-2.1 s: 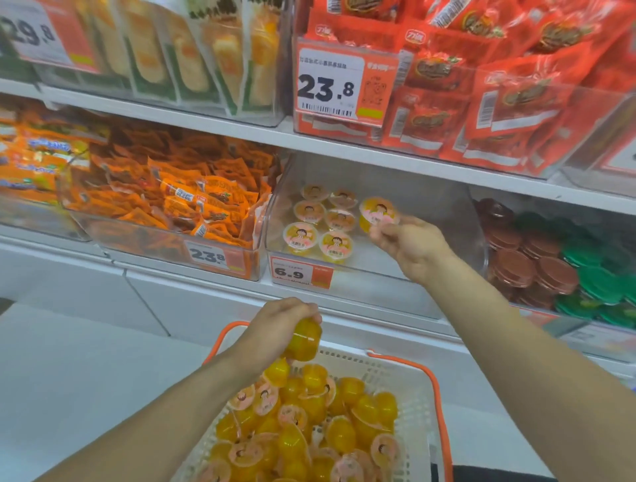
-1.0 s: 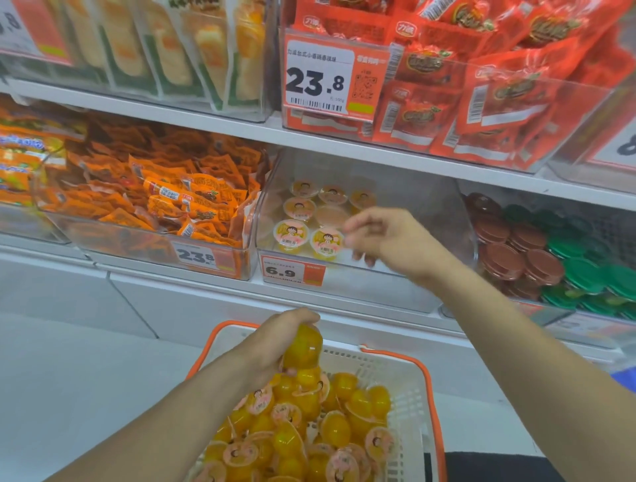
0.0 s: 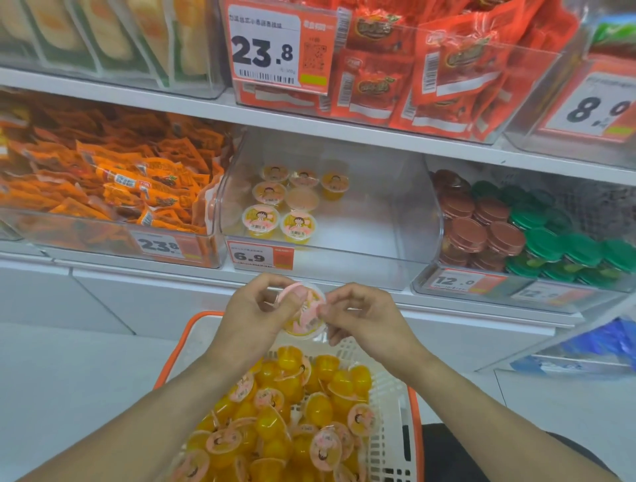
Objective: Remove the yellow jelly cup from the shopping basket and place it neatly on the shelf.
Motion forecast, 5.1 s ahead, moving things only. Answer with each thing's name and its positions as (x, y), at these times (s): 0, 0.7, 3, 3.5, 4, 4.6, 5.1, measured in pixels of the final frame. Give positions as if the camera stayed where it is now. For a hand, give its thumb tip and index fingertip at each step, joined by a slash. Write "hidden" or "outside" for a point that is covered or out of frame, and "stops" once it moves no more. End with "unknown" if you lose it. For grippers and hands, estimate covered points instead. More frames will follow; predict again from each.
yellow jelly cup: (301, 308) (341, 200) (334, 204) stops
yellow jelly cup: hidden hidden hidden (303, 315) (314, 279) (330, 252) (336, 231)
yellow jelly cup: hidden hidden hidden (268, 361) (274, 334) (278, 331) (270, 313)
left hand: (304, 288)/(300, 287) (281, 272)/(295, 284) unknown
right hand: (320, 308)/(324, 306) (348, 210)/(355, 210) unknown

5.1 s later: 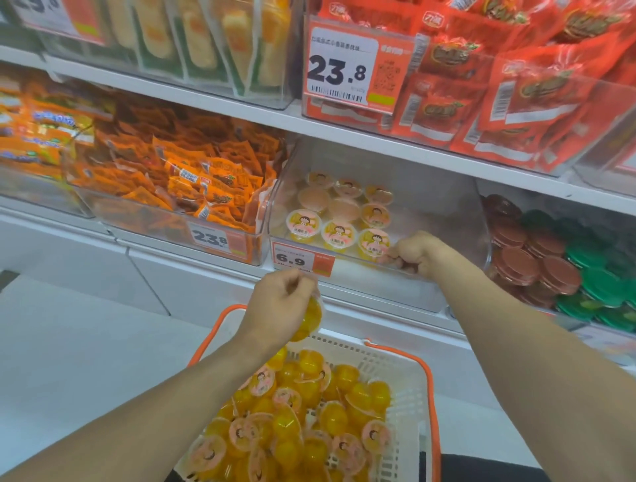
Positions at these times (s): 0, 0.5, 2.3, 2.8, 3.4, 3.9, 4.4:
yellow jelly cup: (306, 317) (302, 302) (407, 206) stops
left hand: (309, 280)/(319, 296) (306, 272)/(314, 282) (317, 291)/(321, 249) (315, 290)/(320, 252) (300, 481)/(293, 445) (295, 435)/(284, 407) (294, 428)/(286, 402)
right hand: (386, 257)/(386, 262) (375, 234)/(377, 240) (414, 206)/(414, 212) (402, 232)/(397, 226) (334, 437)/(335, 437) outside/(358, 472) (337, 471)/(353, 453)

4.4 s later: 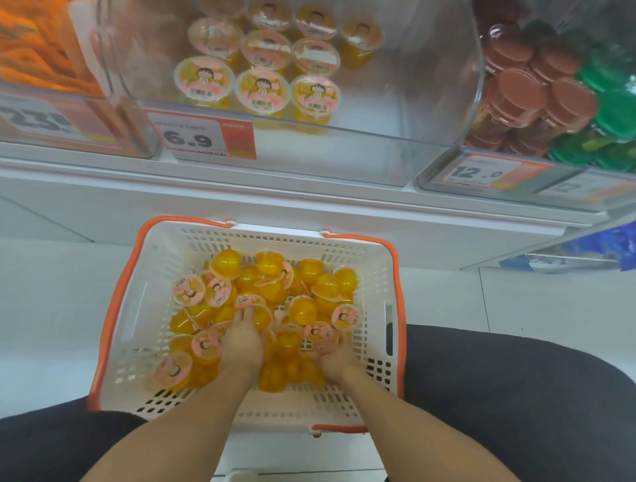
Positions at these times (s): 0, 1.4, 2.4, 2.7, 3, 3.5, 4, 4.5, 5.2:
yellow jelly cup: (323, 340) (307, 210) (365, 31) (376, 51) (360, 71) (359, 68) stops
yellow jelly cup: (252, 314) (262, 277) (273, 217) (244, 194) (242, 190) (241, 181) (270, 175) (372, 46) (362, 111)
left hand: (262, 329)/(250, 307) (282, 208)/(302, 226) (266, 151)/(307, 169) (223, 141)/(269, 160) (215, 137)/(261, 158) (212, 133)/(243, 156) (258, 145)/(272, 142) (256, 178)/(262, 121) (251, 191)/(256, 179)
right hand: (309, 356)/(325, 336) (303, 248)/(307, 215) (361, 74)/(346, 71) (361, 59)/(372, 63) (355, 87)/(360, 78) (357, 61)/(377, 70) (280, 185)/(285, 213) (392, 61)/(398, 60) (387, 116)/(395, 117)

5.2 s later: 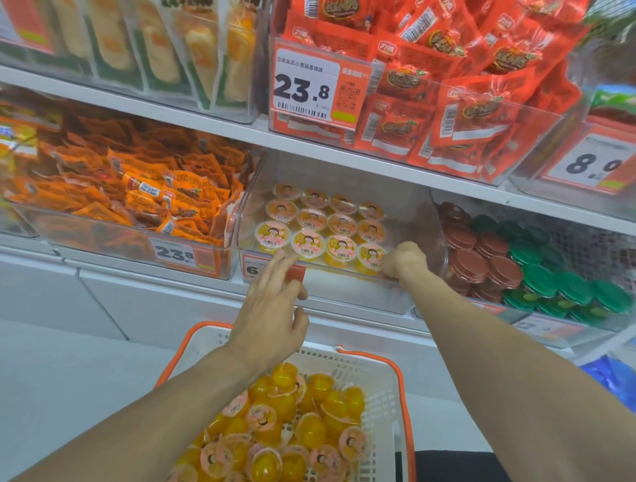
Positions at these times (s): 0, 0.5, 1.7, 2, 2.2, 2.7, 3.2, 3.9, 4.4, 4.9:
yellow jelly cup: hidden hidden (312, 429) (310, 426) (306, 425) (309, 355) (370, 303) (361, 333) (332, 287) (277, 232)
yellow jelly cup: hidden hidden hidden hidden (237, 439) (222, 391) (296, 332) (302, 369) (294, 328) (272, 318)
right hand: (389, 264)/(395, 265) (382, 272)/(379, 275) unknown

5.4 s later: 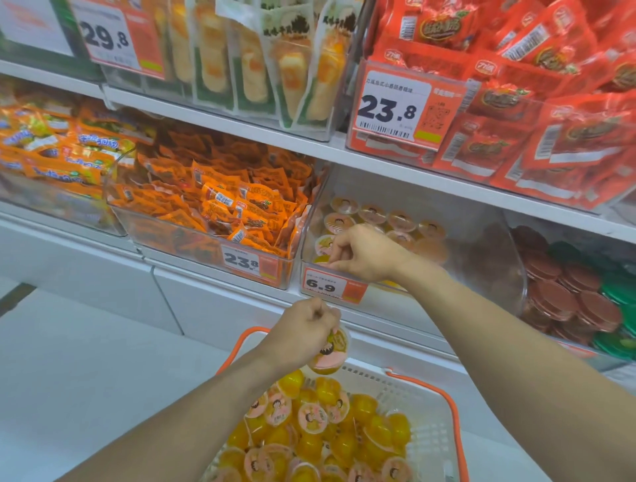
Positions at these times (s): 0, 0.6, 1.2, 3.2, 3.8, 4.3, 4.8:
yellow jelly cup: (329, 350) (331, 346) (353, 296) (371, 297) stops
yellow jelly cup: hidden hidden hidden outside outside (369, 452) (398, 350)
yellow jelly cup: hidden hidden hidden hidden hidden (318, 423) (347, 375)
left hand: (338, 308)/(329, 325) (334, 306)/(328, 328) (338, 280)/(349, 276) (305, 442)/(301, 409) (311, 437)/(313, 410) (314, 417)/(315, 417) (353, 346)/(365, 374)
right hand: (329, 266)/(336, 267) (345, 245)/(344, 251) (363, 298)/(374, 287) (396, 469)/(396, 461) (403, 471)/(397, 461) (371, 447)/(371, 429) (407, 354)/(392, 335)

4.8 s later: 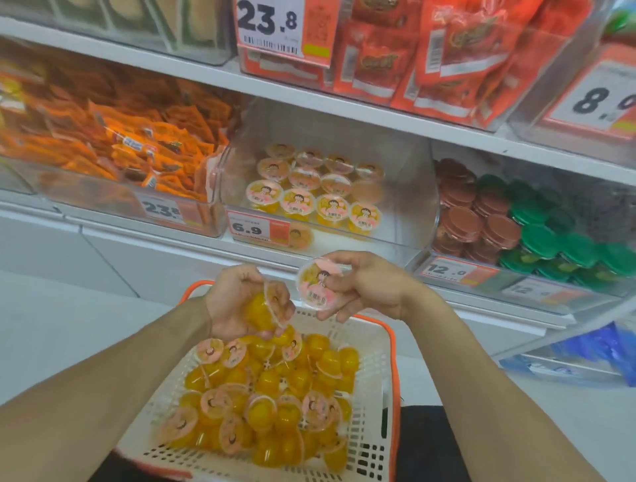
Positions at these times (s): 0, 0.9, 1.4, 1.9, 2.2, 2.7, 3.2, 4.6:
yellow jelly cup: (320, 283) (329, 219) (334, 239) (330, 243) stops
yellow jelly cup: (266, 308) (285, 290) (274, 290) (274, 297) (275, 298) (275, 296) (284, 279) (367, 251)
left hand: (272, 281)/(286, 306) (298, 247)/(303, 257) (286, 254)/(293, 268) (292, 260)/(295, 279) (291, 262)/(296, 280) (291, 258)/(296, 278) (296, 241)/(312, 252) (284, 248)/(285, 218)
right hand: (324, 284)/(312, 269) (347, 200)/(343, 207) (337, 221)/(336, 227) (327, 216)/(337, 244) (335, 204)/(355, 241) (336, 210)/(354, 241) (297, 260)/(293, 246) (380, 222)/(384, 240)

